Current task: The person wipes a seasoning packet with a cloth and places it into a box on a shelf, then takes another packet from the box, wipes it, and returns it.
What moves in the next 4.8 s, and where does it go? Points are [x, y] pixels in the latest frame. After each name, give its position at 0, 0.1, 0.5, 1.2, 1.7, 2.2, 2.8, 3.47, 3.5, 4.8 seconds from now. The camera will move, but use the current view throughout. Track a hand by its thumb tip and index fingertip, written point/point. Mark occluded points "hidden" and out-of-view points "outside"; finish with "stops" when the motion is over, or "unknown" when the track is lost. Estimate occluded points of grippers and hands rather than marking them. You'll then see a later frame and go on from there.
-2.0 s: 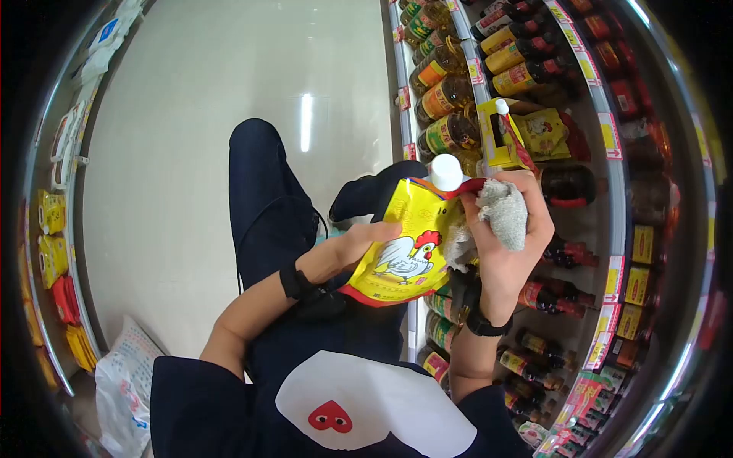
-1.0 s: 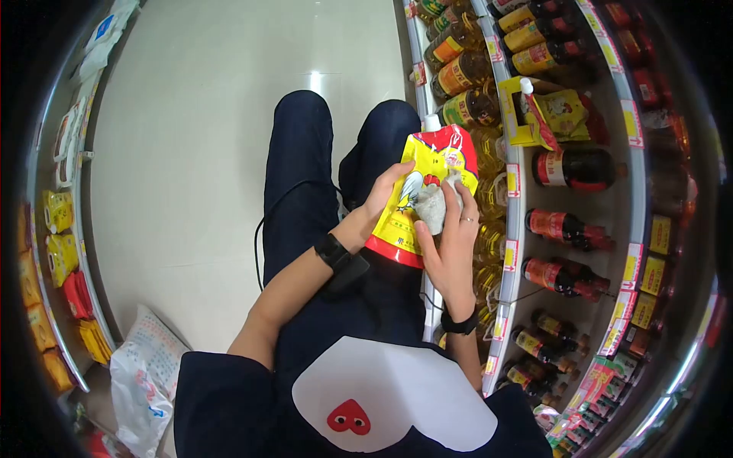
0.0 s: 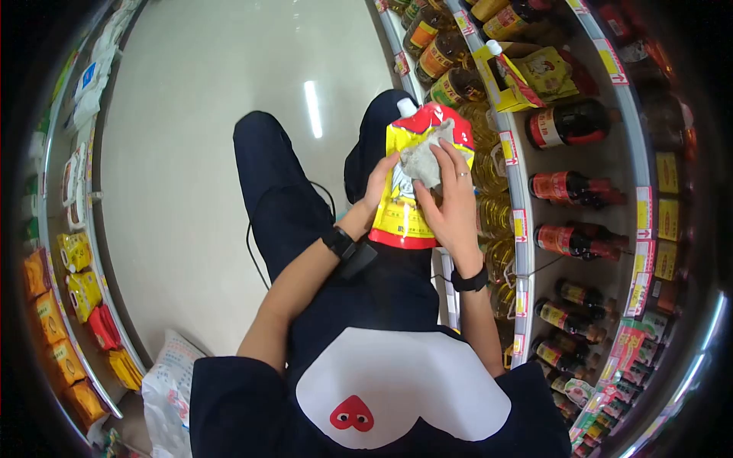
gray cleaning cloth: [425, 158] [414, 165] [414, 175] [433, 145] [439, 128] [448, 151] [426, 142] [423, 146] [420, 147] [460, 157]
left hand: [392, 148]/[422, 146] [386, 153]/[418, 150] [390, 157]/[418, 158] [393, 159]/[420, 153] [400, 158]/[422, 152] [397, 159]/[424, 158] stops
right hand: [421, 183]/[439, 147] [416, 191]/[427, 153] [422, 198]/[421, 159] [441, 162]/[434, 131] [441, 146]/[448, 114] [453, 172]/[452, 147] [427, 171]/[430, 137] [430, 168]/[429, 137] [425, 170]/[425, 139] [457, 178]/[457, 160]

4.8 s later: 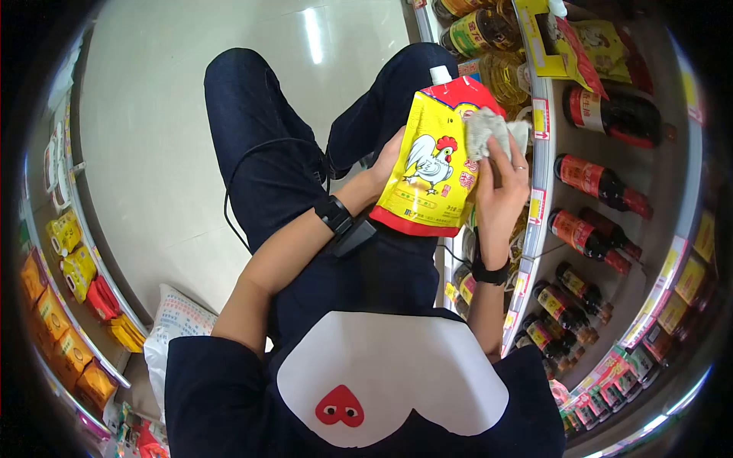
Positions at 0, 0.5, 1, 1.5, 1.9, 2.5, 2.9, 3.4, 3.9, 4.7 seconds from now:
gray cleaning cloth: [491, 135] [476, 112] [427, 156] [423, 144] [497, 163] [505, 166] [472, 160] [431, 133] [465, 161] [492, 154]
right hand: [483, 160]/[487, 138] [474, 139]/[478, 112] [439, 187]/[434, 162] [441, 173]/[442, 149] [497, 181]/[503, 159] [498, 184]/[505, 173] [486, 199]/[501, 175] [403, 170]/[421, 122] [461, 184]/[471, 177] [503, 176]/[502, 142]

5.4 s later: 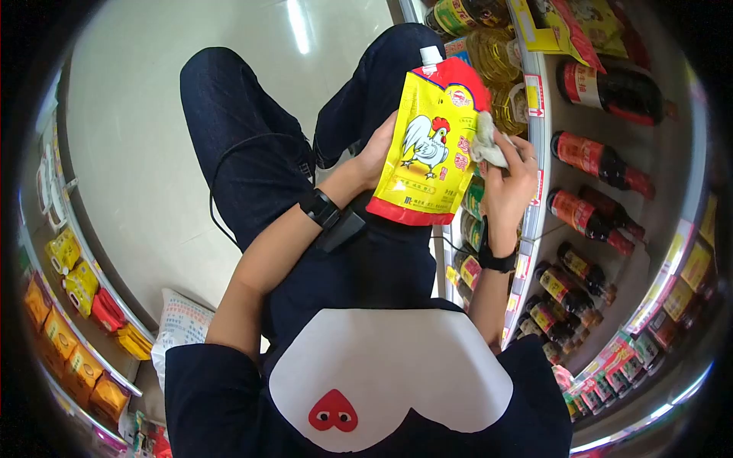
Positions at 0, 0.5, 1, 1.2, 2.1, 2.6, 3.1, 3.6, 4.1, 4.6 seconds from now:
gray cleaning cloth: [487, 142] [456, 149] [435, 152] [417, 169] [460, 163] [409, 170] [497, 138] [412, 179] [464, 169] [468, 182]
left hand: [403, 106]/[440, 115] [393, 100]/[424, 108] [394, 101]/[422, 104] [390, 102]/[430, 106] [397, 103]/[424, 105] unknown
right hand: [499, 165]/[496, 129] [460, 177]/[451, 137] [446, 181]/[442, 136] [427, 187]/[423, 153] [466, 181]/[466, 154] [396, 200]/[401, 177] [489, 146]/[505, 136] [404, 201]/[412, 180] [450, 182]/[470, 166] [437, 190]/[455, 187]

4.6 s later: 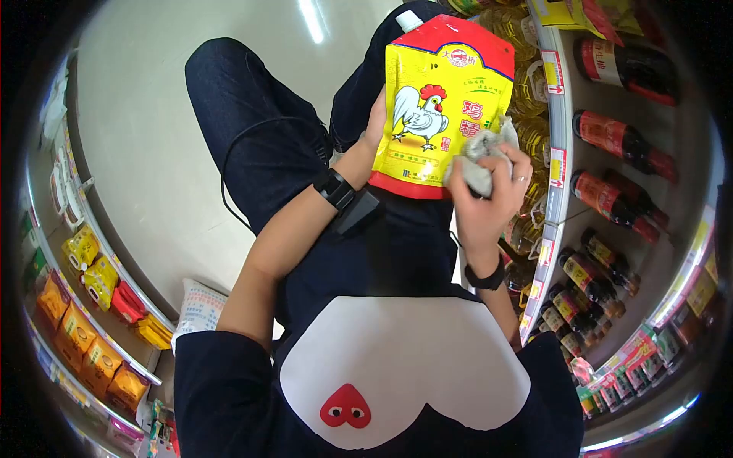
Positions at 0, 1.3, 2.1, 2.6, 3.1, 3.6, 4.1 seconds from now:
gray cleaning cloth: [487, 157] [506, 121] [442, 166] [432, 109] [401, 145] [493, 159] [471, 78]
left hand: [387, 75]/[435, 76] [383, 74]/[432, 74] [392, 77]/[434, 76] [400, 75]/[437, 73] [397, 80]/[443, 82] [406, 76]/[443, 82] [407, 73]/[445, 77]
right hand: [454, 166]/[473, 162] [485, 127]/[509, 112] [426, 190]/[439, 157] [421, 143]/[425, 100] [388, 189]/[377, 159] [477, 167]/[489, 155] [453, 111]/[466, 69]

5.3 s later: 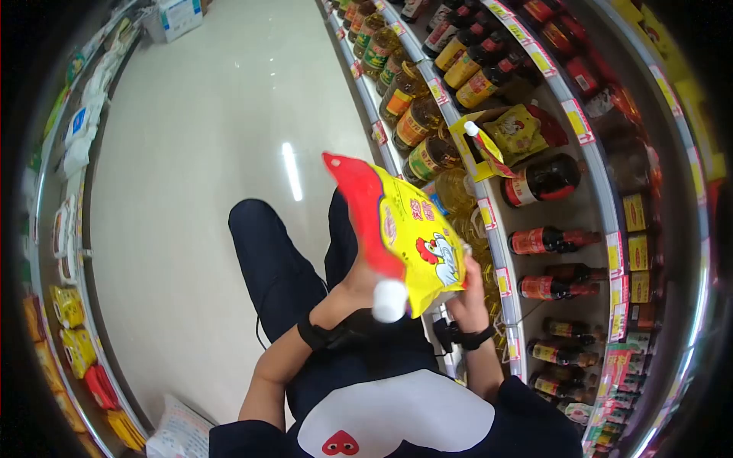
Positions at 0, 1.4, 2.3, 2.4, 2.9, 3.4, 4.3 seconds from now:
yellow and red spouted seasoning packet: [403, 235] [493, 140] [499, 137] stops
yellow and red spouted seasoning packet: [521, 131] [521, 131] [516, 132] [517, 130] [516, 130] [516, 123] [523, 112]
gray cleaning cloth: [449, 292] hidden hidden hidden hidden hidden [523, 126]
left hand: [368, 264]/[386, 240] [475, 118]/[473, 105] [439, 121]/[442, 117] [440, 123]/[442, 119] [439, 130]/[443, 131] [449, 159]/[451, 155] [423, 188]/[428, 187]
right hand: [464, 255]/[443, 243] [524, 136]/[532, 132] [531, 118]/[538, 114] [534, 118]/[541, 111] [528, 118]/[538, 110] [529, 107]/[533, 109] [539, 96]/[542, 92]

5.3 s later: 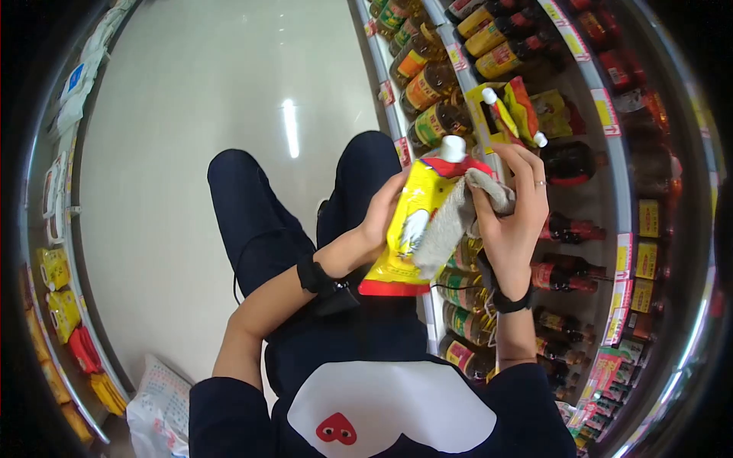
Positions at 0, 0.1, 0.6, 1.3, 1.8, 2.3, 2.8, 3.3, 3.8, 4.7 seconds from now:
yellow and red spouted seasoning packet: [426, 223] [400, 241] [358, 232] [372, 231] stops
gray cleaning cloth: [464, 215] [435, 217] [362, 227] [374, 207] [391, 220] [388, 205] [381, 191] [391, 199] [400, 201] [421, 204]
left hand: [402, 171]/[437, 178] [373, 185]/[405, 187] [331, 211]/[360, 206] [345, 202]/[367, 197] [343, 200]/[367, 196] [352, 200]/[377, 198] [358, 200]/[379, 203] [356, 196]/[379, 201] stops
right hand: [481, 187]/[494, 149] [464, 199]/[468, 170] [367, 243]/[369, 221] [378, 216]/[383, 205] [392, 231]/[387, 208] [384, 215]/[392, 192] [383, 201]/[398, 182] [388, 202]/[397, 192] [398, 205]/[399, 180] [418, 216]/[418, 201]

